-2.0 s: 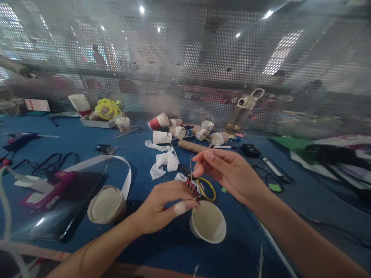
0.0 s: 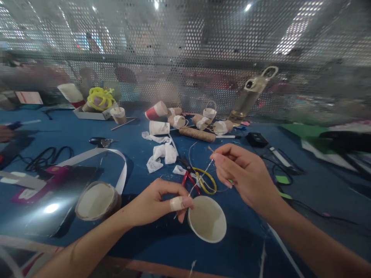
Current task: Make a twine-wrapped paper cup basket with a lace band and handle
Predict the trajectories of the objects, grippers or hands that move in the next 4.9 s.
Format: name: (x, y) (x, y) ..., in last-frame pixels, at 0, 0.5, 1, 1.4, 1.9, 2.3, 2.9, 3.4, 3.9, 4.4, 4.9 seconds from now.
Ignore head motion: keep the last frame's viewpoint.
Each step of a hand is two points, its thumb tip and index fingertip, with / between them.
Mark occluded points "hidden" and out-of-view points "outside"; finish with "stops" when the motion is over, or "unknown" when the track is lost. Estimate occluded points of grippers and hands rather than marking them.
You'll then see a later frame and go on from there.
white paper cup: (207, 219) (207, 219) (207, 219) (207, 219) (207, 219) (207, 219) (207, 219) (207, 219) (207, 219) (207, 219) (197, 172)
thin metal wire: (197, 182) (198, 178) (205, 165) (186, 163) (194, 172) (192, 174) (191, 179) (188, 180) (198, 189) (221, 188) (232, 181)
left hand: (193, 197)/(195, 213) (186, 190)/(180, 215) (190, 198)/(192, 184) (162, 171)/(169, 168) (175, 175)/(187, 174) (187, 182)/(193, 177) (193, 196)/(192, 182) (187, 184)/(192, 187) (195, 190)/(196, 198) (216, 210)/(212, 202) (188, 187)/(194, 187)
right hand: (213, 154)/(213, 162) (219, 149)/(222, 158) (219, 146)/(219, 154) (207, 152)/(208, 161) (201, 171)/(203, 194) (202, 184)/(205, 195) (196, 176)/(199, 179) (192, 188)/(194, 190) (201, 196)/(201, 194) (228, 192)/(225, 193) (243, 185)/(240, 189)

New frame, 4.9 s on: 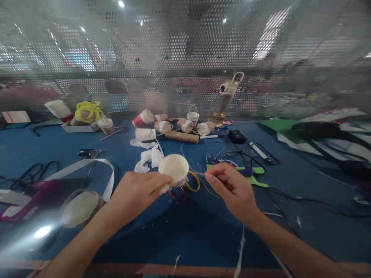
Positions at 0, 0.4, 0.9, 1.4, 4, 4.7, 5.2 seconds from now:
white paper cup: (174, 170) (168, 151) (155, 154) (154, 160) stops
thin metal wire: (198, 173) (185, 195) (183, 200) (181, 191) (175, 203) (175, 206) (176, 208)
blue hot glue gun: (241, 171) (241, 171) (241, 171) (241, 171) hidden (219, 201) (221, 204)
piece of twine: (184, 153) (184, 153) (184, 153) (184, 153) (191, 170) (197, 177) (200, 180)
left hand: (164, 184)/(171, 184) (164, 163)/(165, 164) (156, 164)/(155, 162) (170, 190)/(171, 185) (169, 210)/(167, 213) (162, 212)/(163, 216) (161, 215)/(162, 218)
right hand: (205, 175)/(206, 180) (192, 196)/(193, 198) (191, 200)/(190, 201) (192, 192)/(194, 195) unknown

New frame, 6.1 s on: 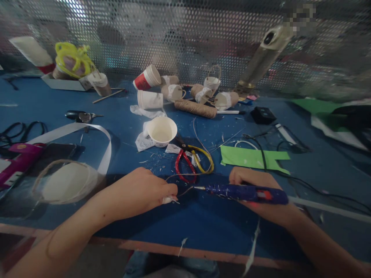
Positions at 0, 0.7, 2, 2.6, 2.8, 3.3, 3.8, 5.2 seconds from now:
blue hot glue gun: (246, 194) (246, 198) (233, 205) (236, 204) (234, 206) (237, 205) stops
left hand: (167, 198)/(166, 200) (167, 205)/(164, 209) (169, 207)/(166, 211) stops
right hand: (232, 189)/(244, 194) (234, 194)/(246, 196) (234, 199)/(237, 199) (234, 200)/(239, 199) (233, 202)/(239, 200) (237, 202)/(241, 201) (235, 202)/(241, 200) (237, 201)/(244, 201)

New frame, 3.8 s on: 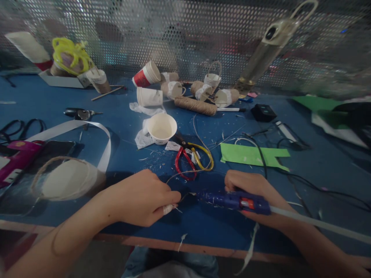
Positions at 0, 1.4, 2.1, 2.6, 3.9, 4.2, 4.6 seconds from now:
thin metal wire: (185, 195) (186, 194) (185, 195) (186, 190) (189, 181) (187, 185) (191, 178)
blue hot glue gun: (235, 202) (237, 202) (235, 203) (239, 201) (252, 163) stops
piece of twine: (209, 158) (209, 158) (210, 159) (211, 157) (211, 144) (212, 143) (214, 143)
left hand: (167, 204)/(166, 208) (169, 204)/(165, 208) (168, 203)/(166, 208) (175, 197)/(168, 203) (182, 187)/(180, 193) (184, 188)/(180, 198) (181, 177)/(181, 177)
right hand: (235, 198)/(240, 197) (237, 197)/(243, 197) (237, 199)/(239, 197) (236, 193)/(243, 196) (201, 176)/(192, 172) (191, 185)/(189, 181) (202, 170)/(198, 172)

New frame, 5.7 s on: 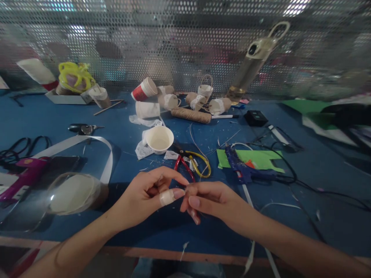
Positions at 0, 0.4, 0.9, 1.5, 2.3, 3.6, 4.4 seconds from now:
thin metal wire: (186, 192) (188, 197) (189, 201) (189, 202) (189, 199) stops
left hand: (180, 191)/(183, 186) (183, 194)/(186, 191) (187, 199)/(188, 198) (187, 198)/(185, 198) (185, 197)/(184, 195) (187, 198)/(182, 196) (186, 197)/(181, 197)
right hand: (187, 200)/(183, 212) (186, 202)/(184, 214) (185, 203)/(185, 218) (186, 213)/(189, 211) (187, 202)/(190, 209) (188, 198)/(193, 204) (188, 199)/(189, 203)

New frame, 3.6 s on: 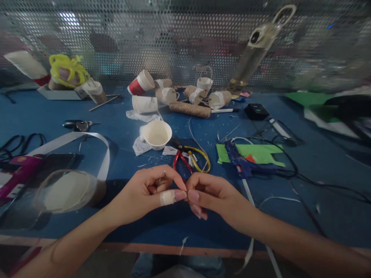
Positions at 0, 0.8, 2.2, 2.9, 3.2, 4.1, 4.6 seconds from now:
piece of twine: (205, 156) (204, 157) (205, 156) (186, 150) (186, 149) (186, 150) (181, 152)
right hand: (186, 194)/(191, 200) (186, 195)/(187, 198) (187, 189)/(191, 200) (189, 188)/(194, 202) (189, 187)/(194, 202) (193, 184)/(199, 205) (191, 194)/(192, 202)

